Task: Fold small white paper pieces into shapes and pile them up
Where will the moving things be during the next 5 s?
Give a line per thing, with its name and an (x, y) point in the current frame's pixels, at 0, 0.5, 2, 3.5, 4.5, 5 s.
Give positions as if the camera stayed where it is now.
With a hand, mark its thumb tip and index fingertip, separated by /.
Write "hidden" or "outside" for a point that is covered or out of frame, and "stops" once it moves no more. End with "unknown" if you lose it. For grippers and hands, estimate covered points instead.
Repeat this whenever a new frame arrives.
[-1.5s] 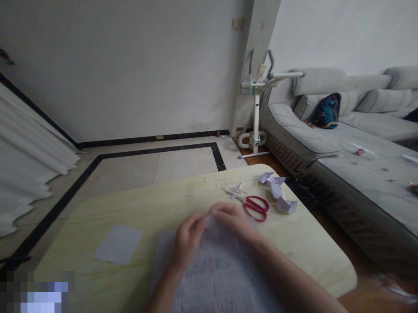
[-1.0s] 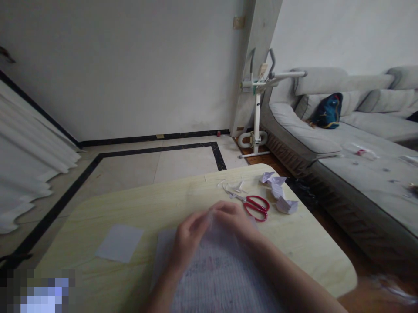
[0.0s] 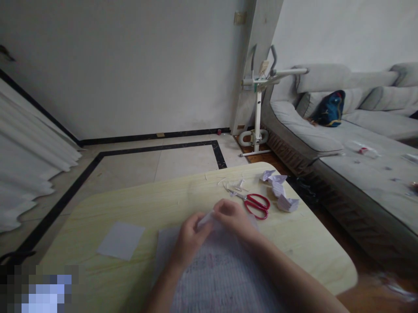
left hand: (213, 221)/(213, 220) (212, 220)/(212, 218) (206, 217)/(206, 221) (209, 218)/(210, 222) (207, 218)/(208, 228) (207, 217)/(207, 227)
right hand: (212, 213)/(215, 214) (211, 213)/(213, 218) (209, 214)/(213, 222) (211, 213)/(219, 223) stops

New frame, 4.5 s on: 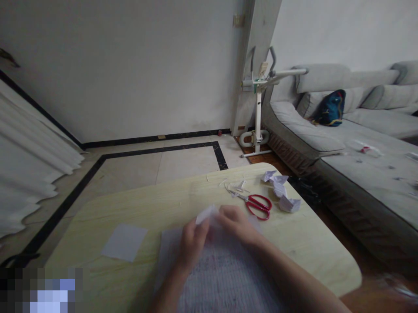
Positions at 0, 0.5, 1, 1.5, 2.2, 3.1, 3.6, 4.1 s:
small white folded paper: (208, 215) (208, 214) (208, 214) (208, 215) (212, 222) (214, 226) (212, 225) (217, 229)
right hand: (215, 213)/(222, 225) (216, 214)/(221, 225) (214, 216)/(217, 222) (214, 216)/(223, 224) (217, 215)/(221, 227) (216, 213)/(217, 221) stops

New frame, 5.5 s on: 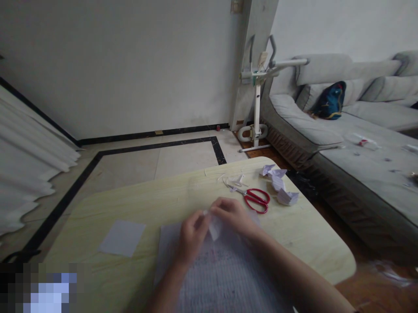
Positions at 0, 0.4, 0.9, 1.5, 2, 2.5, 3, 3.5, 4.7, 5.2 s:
small white folded paper: (214, 224) (211, 222) (209, 219) (209, 220) (207, 212) (208, 210) stops
left hand: (211, 215)/(212, 220) (206, 212)/(208, 217) (200, 211)/(203, 219) (210, 216)/(212, 225) (208, 213)/(207, 224) (207, 210)/(208, 220) (205, 209)/(208, 215) (204, 209)/(209, 208) (205, 209)/(207, 208) (206, 209)/(208, 203)
right hand: (211, 209)/(212, 213) (212, 210)/(214, 214) (214, 208)/(217, 214) (212, 210)/(214, 214) (211, 210)/(216, 217) (212, 206)/(218, 215) (211, 220)/(208, 203) (211, 214)/(211, 210) (212, 215)/(212, 214) (215, 208)/(216, 213)

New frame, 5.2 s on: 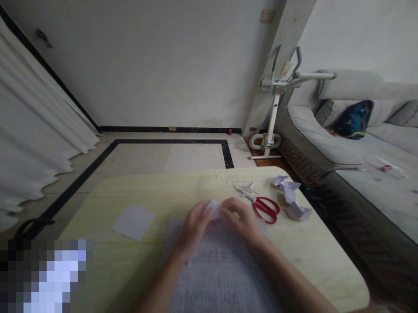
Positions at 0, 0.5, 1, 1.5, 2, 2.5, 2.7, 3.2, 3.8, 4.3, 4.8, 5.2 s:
left hand: (215, 209)/(216, 204) (215, 210)/(216, 206) (218, 210)/(219, 210) (215, 210)/(217, 215) (216, 212)/(218, 212) (217, 212)/(218, 217) (214, 211)/(215, 218) (216, 214)/(216, 220) (211, 209)/(211, 220) (216, 212)/(215, 223) (214, 209)/(217, 220) (212, 210)/(212, 200)
right hand: (223, 209)/(223, 214) (222, 209)/(222, 203) (222, 208)/(222, 212) (223, 206)/(224, 212) (220, 212)/(221, 216) (221, 208)/(222, 217) (221, 208)/(223, 219) (220, 209)/(223, 221) (222, 207)/(226, 219) (221, 209)/(226, 221) (221, 209)/(224, 219) (223, 207)/(225, 216)

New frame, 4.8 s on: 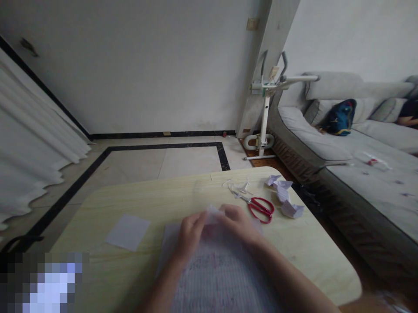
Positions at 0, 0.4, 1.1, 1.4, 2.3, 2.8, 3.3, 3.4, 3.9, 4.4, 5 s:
left hand: (209, 212)/(213, 224) (208, 214)/(208, 204) (211, 215)/(209, 206) (212, 215)/(210, 206) (208, 212)/(207, 210) (209, 213)/(212, 220) stops
right hand: (217, 213)/(220, 222) (219, 210)/(222, 219) (219, 215)/(219, 198) (219, 215)/(215, 207) (218, 214)/(217, 218) (217, 215)/(214, 218) (217, 213)/(216, 217) stops

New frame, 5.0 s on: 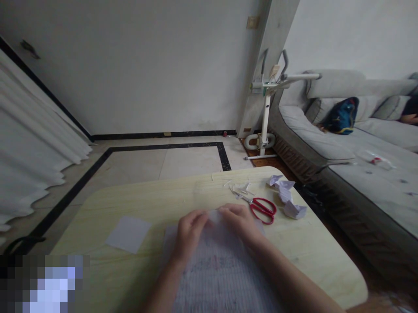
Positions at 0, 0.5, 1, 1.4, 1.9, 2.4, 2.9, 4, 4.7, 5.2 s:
small white folded paper: (214, 217) (213, 219) (215, 218) (214, 218) (211, 214) (214, 217) (216, 222) (217, 227) (214, 220) (214, 212)
left hand: (208, 213)/(212, 218) (210, 215)/(213, 222) (210, 213)/(213, 221) (210, 214)/(213, 215) (216, 219)/(214, 213) (219, 225)/(215, 217) (219, 229)/(219, 233) (213, 226)/(215, 233) (210, 224)/(206, 232) (214, 220)/(214, 221)
right hand: (220, 210)/(219, 219) (218, 212)/(215, 218) (220, 210)/(219, 221) (219, 211)/(217, 214) (217, 213)/(216, 214) (219, 218)/(221, 219) (222, 223)/(222, 227) (222, 226)/(218, 232) (221, 219)/(216, 222) (220, 211)/(218, 214)

